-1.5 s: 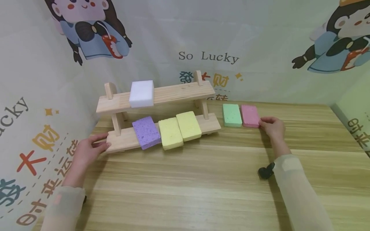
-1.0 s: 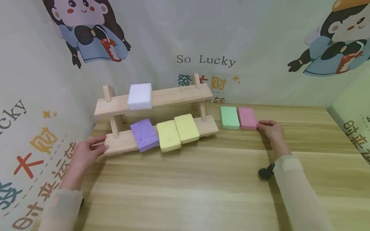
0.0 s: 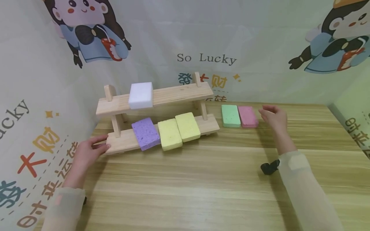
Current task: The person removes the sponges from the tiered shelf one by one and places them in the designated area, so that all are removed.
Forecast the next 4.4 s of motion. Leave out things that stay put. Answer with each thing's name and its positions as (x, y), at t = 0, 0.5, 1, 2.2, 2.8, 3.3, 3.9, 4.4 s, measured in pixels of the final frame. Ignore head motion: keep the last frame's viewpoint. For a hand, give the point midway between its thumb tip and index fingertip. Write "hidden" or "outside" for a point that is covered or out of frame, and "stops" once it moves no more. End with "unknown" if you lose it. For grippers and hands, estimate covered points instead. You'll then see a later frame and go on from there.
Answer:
right hand: (250, 109) (239, 99) (222, 92) (180, 92) (161, 95) (153, 96) (149, 97) (150, 98)

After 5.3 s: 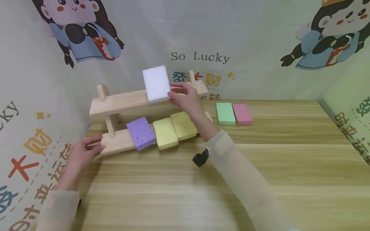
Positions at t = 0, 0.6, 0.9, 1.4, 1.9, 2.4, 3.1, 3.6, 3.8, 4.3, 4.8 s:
white sponge: (157, 84) (176, 81) (182, 81) (193, 82) (201, 82) (209, 83) (222, 87) (231, 88) (234, 89) (242, 92) (249, 97)
right hand: (166, 91) (184, 89) (190, 89) (200, 90) (206, 90) (214, 91) (225, 94) (233, 96) (236, 96) (244, 99) (250, 104)

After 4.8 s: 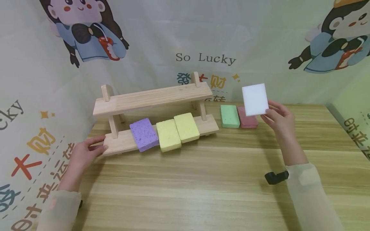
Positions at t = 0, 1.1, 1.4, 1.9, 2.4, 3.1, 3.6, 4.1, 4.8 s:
white sponge: (255, 99) (270, 107) (271, 111) (269, 116) stops
right hand: (256, 106) (268, 112) (269, 115) (267, 117) (264, 120) (265, 118) (269, 117) unknown

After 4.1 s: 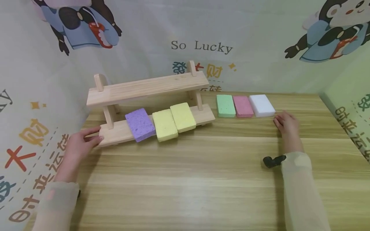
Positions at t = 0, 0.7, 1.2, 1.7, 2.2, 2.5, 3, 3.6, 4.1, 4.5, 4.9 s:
yellow sponge: (183, 117) (183, 117) (183, 117) (183, 117) (183, 117) (183, 117) (183, 117) (183, 117) (184, 116) (187, 116) (191, 117)

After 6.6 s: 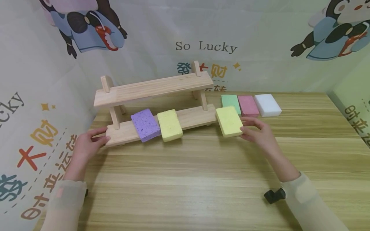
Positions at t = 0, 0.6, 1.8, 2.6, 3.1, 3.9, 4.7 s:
yellow sponge: (230, 121) (237, 125) (238, 130) stops
right hand: (233, 123) (239, 127) (239, 133) (237, 134) (237, 134) (240, 129) (223, 123)

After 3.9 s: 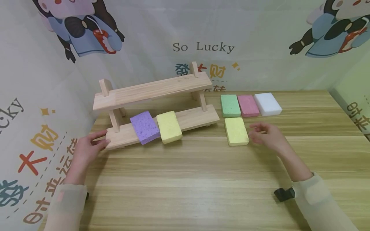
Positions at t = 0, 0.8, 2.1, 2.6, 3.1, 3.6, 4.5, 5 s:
yellow sponge: (169, 127) (169, 127) (169, 127) (169, 127) (169, 127) (169, 127) (176, 125) (184, 124)
right hand: (239, 129) (223, 124) (191, 125) (182, 126) (176, 128) (175, 128) (184, 128) (191, 126)

